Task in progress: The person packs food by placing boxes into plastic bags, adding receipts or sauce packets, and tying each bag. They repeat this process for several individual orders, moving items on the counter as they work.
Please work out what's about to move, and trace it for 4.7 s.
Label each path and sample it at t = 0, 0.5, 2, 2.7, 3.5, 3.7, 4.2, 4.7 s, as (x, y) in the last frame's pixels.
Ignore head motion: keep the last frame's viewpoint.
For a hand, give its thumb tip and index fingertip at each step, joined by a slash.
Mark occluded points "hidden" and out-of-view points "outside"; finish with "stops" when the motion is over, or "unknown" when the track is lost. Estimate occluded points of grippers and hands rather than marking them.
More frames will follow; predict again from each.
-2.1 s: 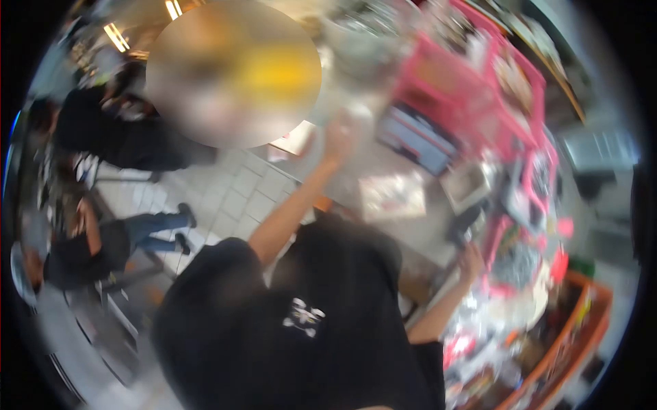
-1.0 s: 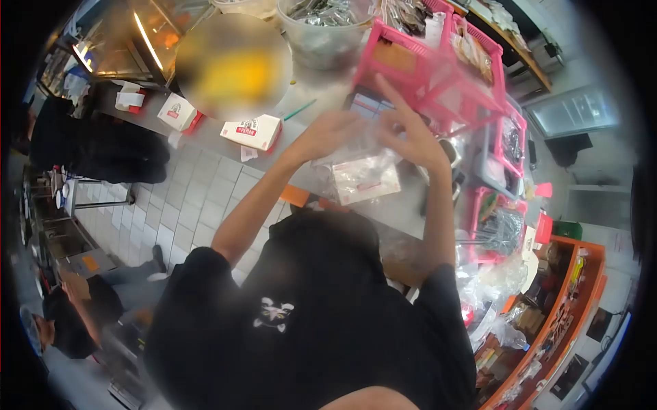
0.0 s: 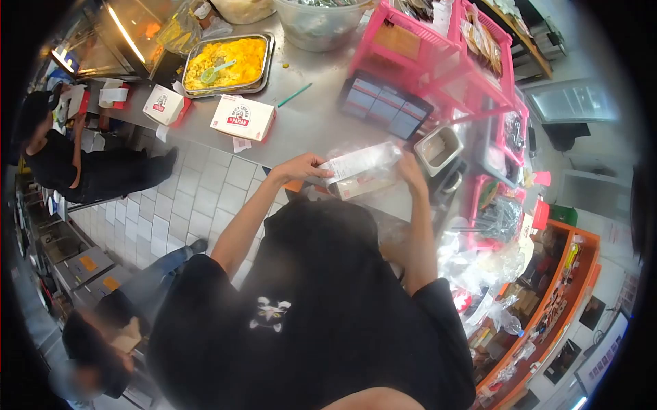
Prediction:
white and red food box in a tied clear bag: (366, 174) (381, 174) (387, 171) (384, 166) (384, 170) (386, 172) (452, 291) (442, 292)
white paper receipt: (357, 162) (370, 172) (372, 162) (360, 146) (363, 149) (361, 151) (446, 288) (445, 299)
left hand: (333, 175)/(336, 172) (351, 198)/(352, 196) (382, 194)/(375, 153) (389, 208)/(391, 186) (363, 137)/(355, 128) (373, 161)/(371, 159) (413, 235)/(415, 225) (337, 199)/(334, 190)
right hand: (394, 151)/(395, 153) (446, 197)/(443, 201) (383, 200)/(390, 193) (381, 201)/(389, 190) (382, 185)/(420, 173) (386, 175)/(404, 159) (468, 301)/(468, 295) (394, 330)/(395, 334)

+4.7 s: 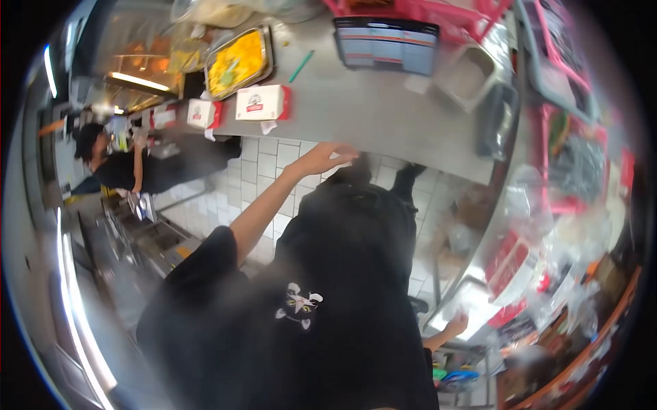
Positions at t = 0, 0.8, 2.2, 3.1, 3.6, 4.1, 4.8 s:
clear plastic bag: hidden (483, 329) (349, 156) (367, 169) (349, 176) (393, 134) (364, 116)
left hand: (352, 159)/(354, 149) (277, 138)/(280, 134) (296, 186)/(293, 176) (293, 148)/(293, 134) (263, 181)/(270, 179) (323, 122)/(337, 130) (355, 138)/(356, 94)
right hand: (459, 310)/(461, 315) (490, 362)/(507, 354) (293, 173)/(296, 176) (339, 154)/(355, 143) (354, 211)/(357, 198) (339, 145)/(346, 133) (392, 135)/(386, 112)

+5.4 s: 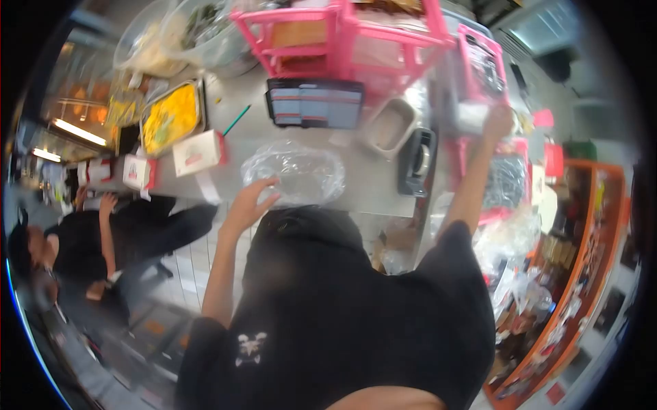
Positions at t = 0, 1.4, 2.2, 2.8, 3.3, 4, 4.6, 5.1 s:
white and red food box with logo: (199, 153) (244, 175) (302, 172) (296, 174) (301, 173) (307, 170) stops
clear plastic bag: (294, 173) (294, 173) (311, 169) (308, 170) (310, 170) (311, 169) (308, 163) (312, 163)
white paper receipt: (207, 187) (240, 165) (242, 133) stops
left hand: (277, 198)/(274, 182) (236, 180)/(235, 165) (290, 197)/(297, 167) (291, 197)/(295, 167) (294, 193)/(298, 165) (286, 186)/(305, 162) (286, 186)/(305, 157) (298, 189)/(304, 163)
right hand: (495, 105)/(497, 107) (249, 202)/(237, 159) (422, 180)/(437, 186) (433, 199)/(432, 197) (298, 199)/(300, 198) (297, 193)/(321, 191) (300, 195)/(316, 193) (299, 189)/(302, 191)

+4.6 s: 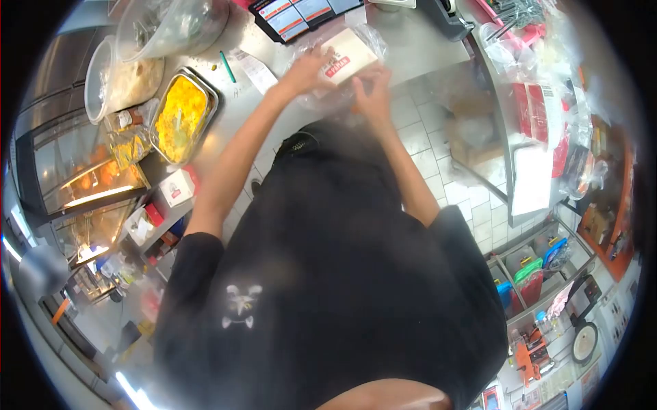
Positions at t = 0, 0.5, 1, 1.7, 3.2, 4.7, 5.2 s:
clear plastic bag: (339, 66) (326, 61) (315, 65) (345, 47) (343, 53) (355, 48) (355, 50)
left hand: (333, 87)/(333, 51) (347, 79)/(337, 50) (344, 81)/(338, 54) (351, 78)/(339, 51) (348, 81)/(310, 50) (360, 85)/(322, 53) (359, 84)/(322, 48)
right hand: (354, 80)/(369, 70) (349, 77)/(353, 80) (358, 80)/(362, 78) outside outside (498, 15)/(506, 29) (503, 25)/(504, 32)

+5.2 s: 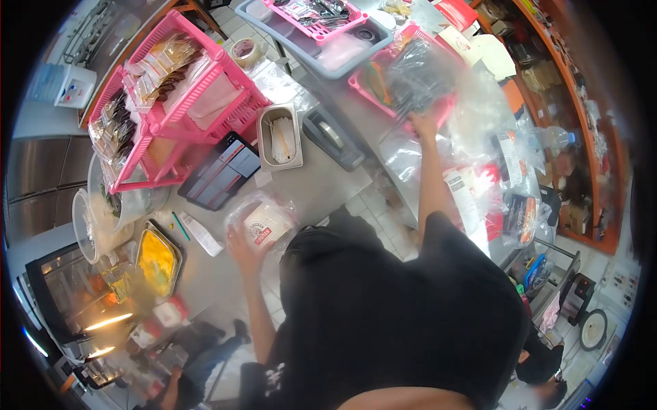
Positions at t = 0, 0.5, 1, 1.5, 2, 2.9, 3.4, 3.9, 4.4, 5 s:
white and red food box with logo: (265, 227) (262, 225) (260, 229) (260, 229) (254, 245) (241, 254) (261, 225) (158, 253) (263, 221) (254, 230)
clear plastic bag: (262, 222) (256, 224) (254, 217) (243, 240) (238, 251) (235, 263) (234, 239) (144, 261) (264, 222) (257, 241)
thin black wrapped straw: (403, 113) (374, 160) hidden hidden hidden hidden hidden hidden hidden hidden
left hand: (274, 244)/(239, 222) (238, 234)/(225, 229) (216, 208)/(215, 206) (238, 266)/(235, 266) (232, 276)/(237, 278) (257, 251)/(242, 218) (248, 230)/(244, 219) (151, 265)/(143, 259) (265, 225)/(254, 215) (255, 242)/(252, 237)
right hand: (410, 114)/(412, 120) (367, 163)/(370, 158) (247, 200)/(249, 198) (265, 220)/(268, 207) (261, 223)/(249, 200) (212, 290)/(206, 270) (212, 217)/(216, 208) (251, 176)/(256, 171) (275, 132)/(278, 131) (282, 120)/(288, 111)

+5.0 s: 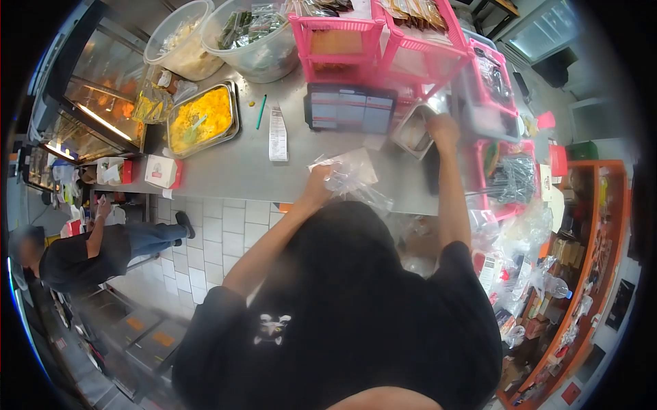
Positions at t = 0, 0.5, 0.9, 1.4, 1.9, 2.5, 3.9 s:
white and red food box with logo: (347, 170) (346, 164) (351, 166) (348, 177) (345, 186) (345, 171) (341, 173)
clear plastic bag: (351, 179) (350, 184) (356, 180) (342, 154) (337, 161) (342, 156) (348, 163)
left hand: (347, 178)/(347, 174) (340, 177)/(346, 168) (342, 175)/(346, 168) (345, 168)/(342, 175) (340, 168)/(340, 169) (337, 167)/(336, 168) (278, 112)/(281, 111)
right hand: (428, 122)/(434, 121) (357, 172)/(352, 168) (361, 172)/(358, 174) (350, 175)/(349, 178) (351, 174)/(349, 175) (344, 174)/(345, 174) (453, 179)/(451, 186)

